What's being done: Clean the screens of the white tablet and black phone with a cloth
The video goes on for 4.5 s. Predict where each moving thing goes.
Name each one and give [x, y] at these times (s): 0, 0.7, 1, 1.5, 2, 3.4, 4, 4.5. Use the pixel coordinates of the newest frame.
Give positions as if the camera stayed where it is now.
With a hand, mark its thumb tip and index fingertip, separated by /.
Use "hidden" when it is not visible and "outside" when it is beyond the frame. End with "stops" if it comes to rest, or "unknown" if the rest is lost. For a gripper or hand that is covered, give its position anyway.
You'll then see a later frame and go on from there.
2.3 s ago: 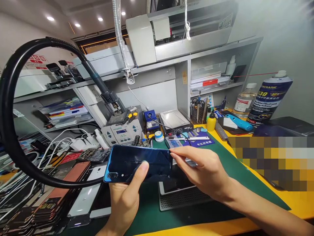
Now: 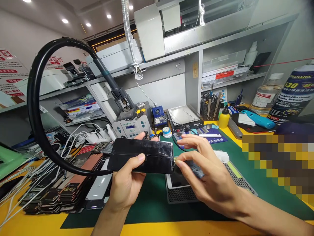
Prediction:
black phone with blue back: [141, 156] [143, 160] [145, 162] [141, 161] [130, 144] [131, 151] [141, 159] [142, 157]
thin clear adhesive strip: hidden [181, 151] [184, 147] [181, 143] [163, 159] hidden [188, 154] [190, 151]
left hand: [143, 151]/[141, 135] [145, 154]/[145, 138] [145, 154]/[147, 139] [138, 153]/[142, 137] [124, 146]/[124, 133] [133, 146]/[129, 133] [143, 156]/[137, 138] [149, 152]/[143, 138]
right hand: [183, 162]/[179, 163] [191, 143]/[189, 146] [195, 135]/[193, 139] [192, 135]/[193, 141] [178, 167]/[179, 172] unknown

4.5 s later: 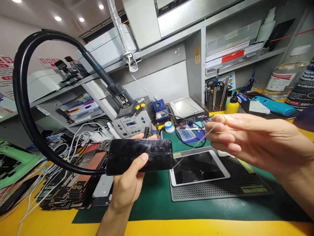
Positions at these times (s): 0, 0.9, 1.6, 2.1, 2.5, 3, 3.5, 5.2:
black phone with blue back: [140, 156] [142, 160] [145, 163] [145, 164] [145, 164] [146, 164] [147, 164] [128, 142]
thin clear adhesive strip: [192, 148] [193, 145] [198, 138] [198, 139] [199, 138] [200, 137] [200, 134] [219, 99]
left hand: [147, 151]/[141, 136] [146, 155]/[143, 138] [146, 158]/[144, 139] [146, 163]/[141, 136] [143, 159]/[140, 137] [147, 160]/[147, 140] [147, 156]/[150, 140] [124, 143]/[132, 130]
right hand: [222, 122]/[221, 121] [221, 110]/[225, 106] [224, 109]/[226, 103] [226, 110]/[227, 102] [226, 109]/[229, 102] [231, 106]/[233, 99] [233, 106]/[236, 97] [241, 97]/[242, 92]

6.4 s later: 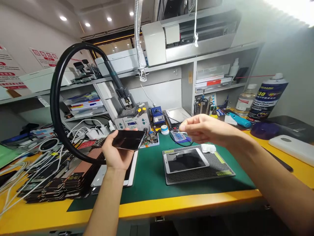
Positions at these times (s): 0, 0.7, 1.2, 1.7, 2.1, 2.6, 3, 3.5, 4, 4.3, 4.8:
black phone with blue back: [129, 140] [126, 141] [130, 142] [135, 148] [143, 152] [159, 143] [156, 144] [164, 151] [164, 152] [163, 153] [163, 155]
left hand: [118, 131]/[122, 131] [116, 132]/[119, 133] [119, 132]/[123, 132] [123, 129]/[138, 132] [131, 132]/[153, 134] [149, 143]/[156, 132] [153, 140]/[154, 137] [163, 147]/[165, 148] [163, 149]/[166, 146] [163, 148]/[166, 147] [162, 147]/[164, 149]
right hand: [179, 130]/[185, 134] [151, 153]/[153, 150] unknown

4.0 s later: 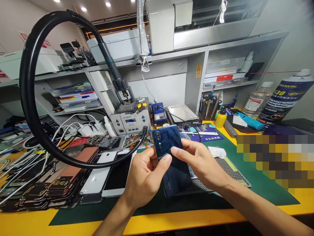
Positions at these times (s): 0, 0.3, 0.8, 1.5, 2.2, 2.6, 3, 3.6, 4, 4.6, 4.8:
black phone with blue back: [172, 161] [171, 163] [169, 163] [164, 166] [162, 167] [164, 168] [163, 167] [163, 168] [161, 166] [143, 141] [144, 142]
left hand: [171, 157]/[173, 152] [171, 155]/[173, 154] [169, 154]/[170, 155] [163, 155]/[159, 164] [164, 157]/[159, 165] [164, 157]/[161, 165] [164, 158]/[161, 166] [164, 158]/[155, 169] [164, 156]/[159, 164] [143, 144]/[144, 144] [145, 146]/[146, 152]
right hand: [171, 151]/[168, 154] [171, 154]/[167, 153] [172, 144]/[171, 151] [172, 158]/[174, 163] [166, 156]/[173, 163] [173, 160]/[176, 164] [168, 159]/[176, 164] [171, 163]/[176, 166] [173, 155]/[173, 159] [163, 172]/[165, 182] [160, 165]/[164, 181]

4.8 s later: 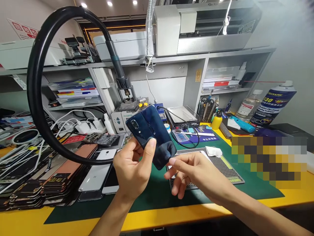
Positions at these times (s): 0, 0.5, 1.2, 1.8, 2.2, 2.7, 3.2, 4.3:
black phone with blue back: [151, 137] [154, 135] [156, 135] [174, 151] [171, 153] [163, 146] [162, 141] [167, 141]
left hand: [152, 141]/[152, 147] [156, 144]/[155, 153] [157, 148]/[158, 152] [167, 159]/[174, 154] [166, 159]/[173, 152] [163, 155]/[167, 151] [162, 152]/[166, 151] [165, 154]/[168, 152]
right hand: [166, 159]/[168, 175] [165, 155]/[165, 170] [166, 160]/[166, 170] [172, 157]/[170, 160] [173, 156]/[171, 157] [172, 156]/[173, 159] [171, 156]/[171, 159] [172, 154]/[174, 155]

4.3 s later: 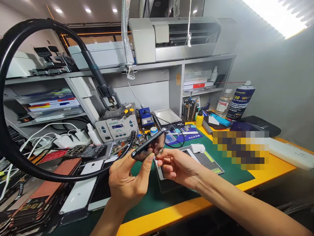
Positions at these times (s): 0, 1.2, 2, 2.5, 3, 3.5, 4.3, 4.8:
black phone with blue back: [150, 145] [135, 143] [158, 145] [156, 159] [162, 163] stops
left hand: [149, 158]/[152, 155] [131, 138]/[130, 139] [123, 135]/[134, 158] [146, 144]/[173, 156] [152, 148]/[178, 161] [154, 149]/[180, 164] [152, 149]/[176, 164] [152, 147]/[177, 158]
right hand: [158, 157]/[160, 157] [160, 162]/[161, 166] [161, 134]/[170, 143] [161, 134]/[163, 135] [172, 132]/[170, 134] [174, 134]/[172, 133] [172, 140]/[169, 137] [170, 141]/[167, 140]

